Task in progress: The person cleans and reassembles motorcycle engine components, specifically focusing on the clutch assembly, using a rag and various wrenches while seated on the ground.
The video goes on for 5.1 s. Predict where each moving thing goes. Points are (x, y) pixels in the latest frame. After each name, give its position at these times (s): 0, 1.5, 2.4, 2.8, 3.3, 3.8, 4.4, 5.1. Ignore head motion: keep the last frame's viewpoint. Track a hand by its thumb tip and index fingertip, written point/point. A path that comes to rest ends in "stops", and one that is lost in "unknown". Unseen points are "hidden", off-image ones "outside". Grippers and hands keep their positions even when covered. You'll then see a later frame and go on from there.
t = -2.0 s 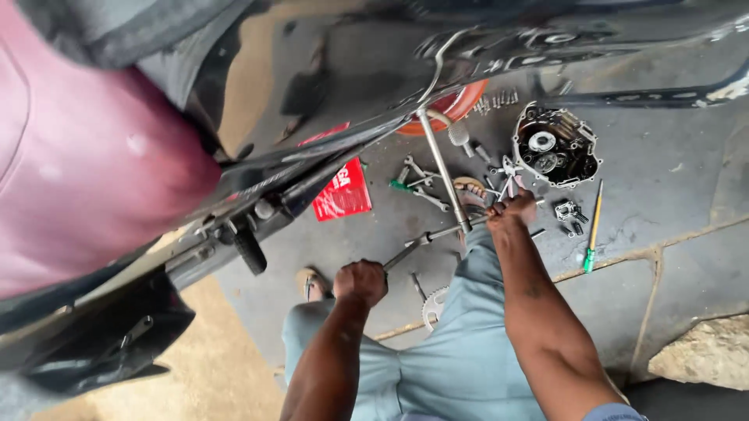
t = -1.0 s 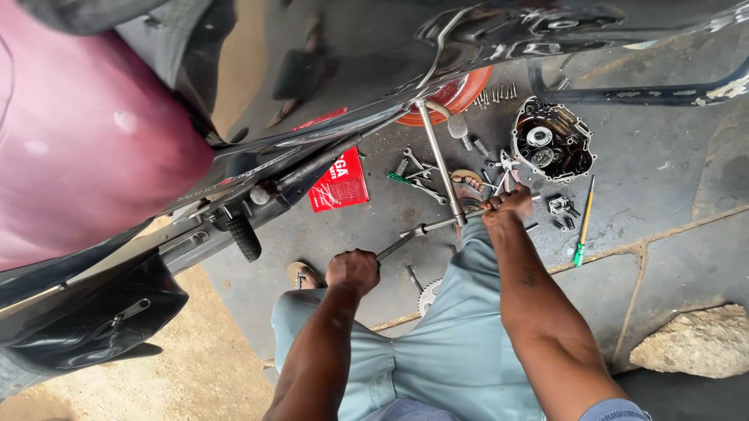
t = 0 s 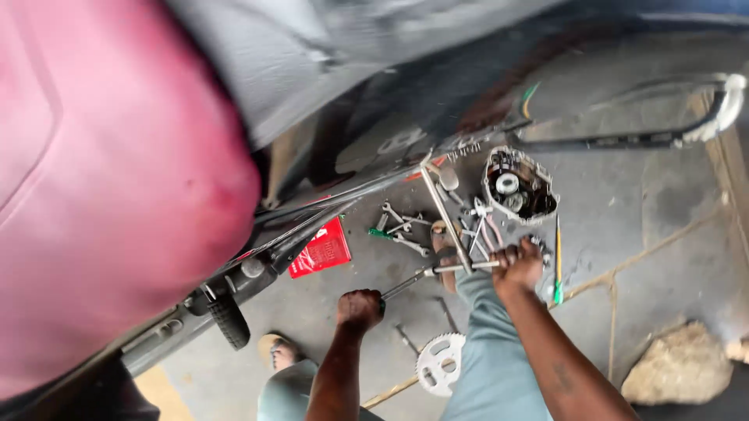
large T-handle socket wrench: (454, 234) (453, 239) (468, 247) (467, 249) (464, 247) (470, 250) (515, 282) (398, 285)
metal-handled hammer: (262, 261) (262, 261) (262, 261) (262, 261) (262, 261) (296, 252) (332, 270) (309, 306)
green rag: hidden (459, 268) (450, 282) (455, 277) (452, 277) (388, 234) (415, 260) (339, 269)
round clutch holder plate: hidden (426, 138) (426, 138) (426, 138) (426, 138) (426, 138) (477, 209) (360, 247)
left hand: (374, 308)/(373, 311) (466, 229)/(459, 231) (468, 237)/(471, 236) (464, 232)/(470, 228) (461, 232)/(467, 228) (364, 186)/(373, 180) (388, 220)/(407, 215) (327, 258)/(333, 257)
right hand: (524, 239)/(522, 252) (486, 337)/(489, 305) (482, 295)/(465, 290) (482, 310)/(493, 289) (509, 281)/(473, 271) (479, 288)/(470, 288) (552, 312)/(551, 312) (413, 285)/(409, 285)

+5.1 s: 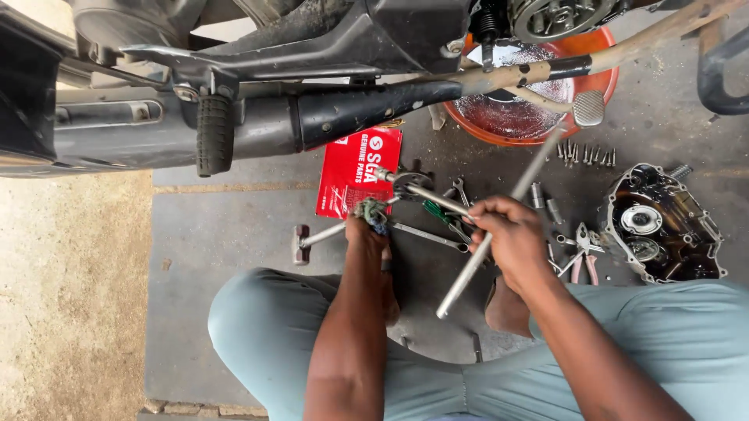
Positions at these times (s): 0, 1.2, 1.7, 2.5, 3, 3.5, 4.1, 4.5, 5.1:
large T-handle socket wrench: (459, 210) (472, 248) (482, 250) (520, 251) (620, 235) (587, 219) (595, 205) (563, 204) (582, 183)
metal-handled hammer: (324, 235) (341, 247) stops
green rag: (372, 213) (405, 228) (404, 227) (420, 226) (470, 225) (460, 296) stops
round clutch holder plate: (411, 185) (446, 208) (445, 212) (449, 214) hidden hidden hidden hidden hidden
left hand: (363, 198)/(371, 197) (389, 219)/(398, 218) (383, 221)/(388, 227) (386, 215)/(404, 219) (495, 189)/(475, 198) (559, 153)/(575, 154) (590, 150)/(599, 162) (555, 158)/(566, 152) (582, 144)/(588, 128)
right hand: (480, 216)/(474, 214) (479, 265)/(479, 263) (502, 274)/(498, 272) (569, 274)/(557, 274) (688, 307)/(675, 300) (629, 312)/(704, 297) (638, 255)/(593, 235) (584, 239)/(567, 220) (605, 219)/(588, 214)

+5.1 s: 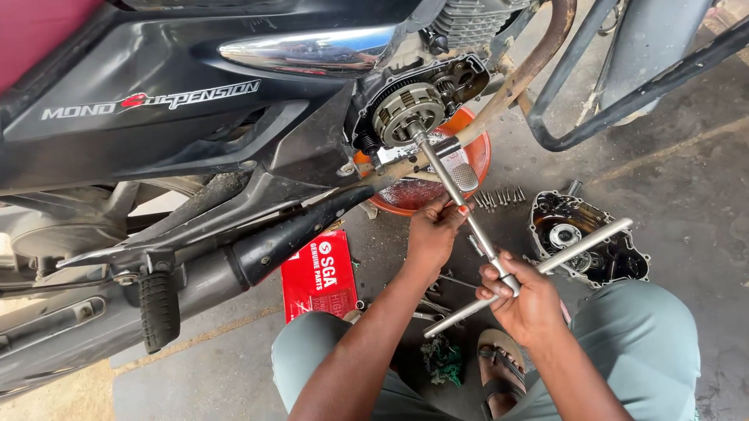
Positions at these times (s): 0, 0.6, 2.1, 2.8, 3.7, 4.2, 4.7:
large T-handle socket wrench: (477, 234) (481, 231) (467, 263) (465, 292) (420, 283) stops
green rag: (442, 360) (442, 360) (442, 360) (442, 360) (453, 274) (368, 200) (364, 199)
left hand: (465, 207)/(466, 193) (475, 222)/(481, 225) (472, 251)/(453, 241) (405, 226)/(408, 215) (415, 228)/(398, 217) (372, 206)/(365, 185) (375, 209)/(365, 188)
right hand: (505, 255)/(495, 254) (472, 334)/(459, 329) (513, 271)/(506, 264) (480, 280)/(488, 282) (454, 256)/(431, 259) (449, 148)/(443, 148) (428, 131)/(424, 131)

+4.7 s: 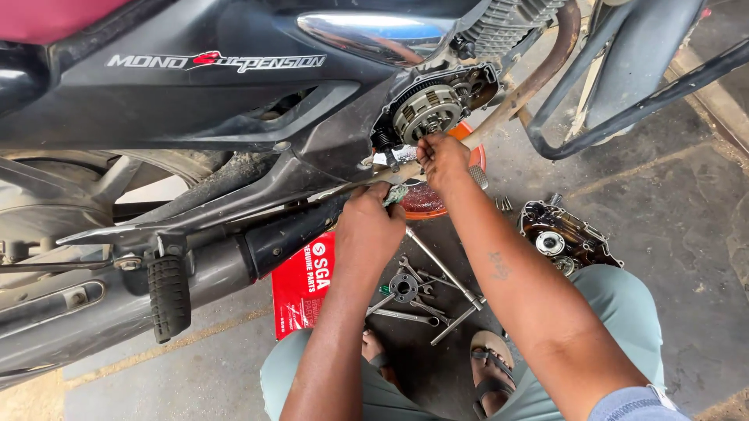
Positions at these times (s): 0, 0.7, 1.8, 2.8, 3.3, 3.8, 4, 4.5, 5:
green rag: (396, 194) (397, 193) (396, 192) (395, 193) (395, 193) (399, 191) (399, 190) (428, 218) (453, 242)
dark steel washer: hidden hidden hidden hidden hidden hidden hidden (453, 164) (486, 254)
left hand: (397, 206)/(385, 185) (399, 209)/(386, 184) (400, 208)/(388, 184) (402, 209)/(388, 186) (403, 210)/(389, 187) (404, 210)/(391, 187) (405, 210)/(393, 186) (411, 184)/(397, 181) (443, 224)/(437, 208)
right hand: (433, 135)/(429, 135) (438, 128)/(434, 125) (433, 130)/(439, 129) (432, 130)/(431, 133) (430, 126)/(430, 136) (429, 124)/(428, 136) (432, 125)/(430, 138) (457, 147)/(451, 151) (491, 247)/(484, 238)

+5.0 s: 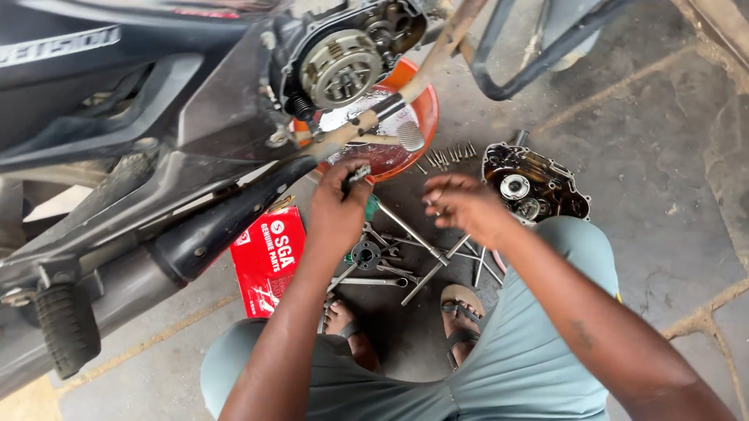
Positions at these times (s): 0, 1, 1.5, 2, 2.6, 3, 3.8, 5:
green rag: (367, 208) (408, 195) (460, 163) (431, 172) (415, 182) (414, 172) (384, 160) (336, 103)
clutch plate assembly: (342, 70) (342, 70) (342, 70) (342, 70) (342, 70) (342, 70) (342, 70) (316, 47)
small steel nut: (360, 172) (338, 192) (330, 198) hidden hidden hidden hidden (267, 277)
left hand: (369, 182)/(363, 162) (354, 199)/(368, 193) (327, 200)/(329, 187) (278, 265)/(276, 258) (287, 260)/(282, 256) (280, 258)/(272, 259) (296, 178)/(299, 165) (289, 65)/(311, 63)
right hand: (434, 195)/(429, 185) (392, 202)/(391, 187) (450, 150)/(442, 143) (418, 172)/(420, 164) (402, 190)/(403, 180) (424, 141)/(410, 148) (375, 117)/(370, 106) (340, 54)/(340, 58)

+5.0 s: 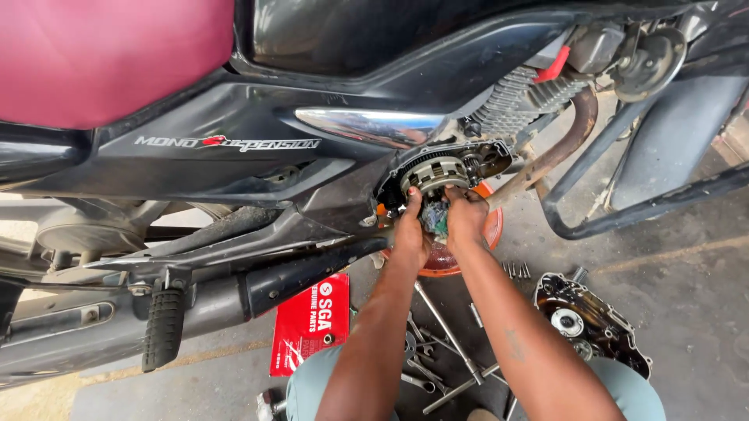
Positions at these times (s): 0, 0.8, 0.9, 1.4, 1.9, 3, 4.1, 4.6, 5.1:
green rag: (435, 219) (439, 223) (439, 224) (441, 236) (441, 272) (475, 398) (497, 341) (452, 348) (444, 347)
clutch plate assembly: (435, 181) (436, 184) (436, 184) (440, 193) (451, 226) (427, 344) (400, 299) (284, 287) (279, 287)
left hand: (413, 188)/(426, 187) (415, 195)/(424, 193) (415, 196)/(424, 194) (416, 205)/(432, 201) (415, 228)/(437, 227) (378, 323)/(432, 310) (350, 281)/(403, 270) (221, 295)/(285, 256) (212, 300)/(277, 258)
right hand: (449, 187)/(448, 189) (451, 191)/(452, 195) (451, 192)/(450, 193) (454, 198)/(448, 203) (458, 233)/(451, 232) (450, 351)/(445, 328) (501, 294)/(497, 292) (439, 322)/(448, 306) (439, 318)/(436, 309)

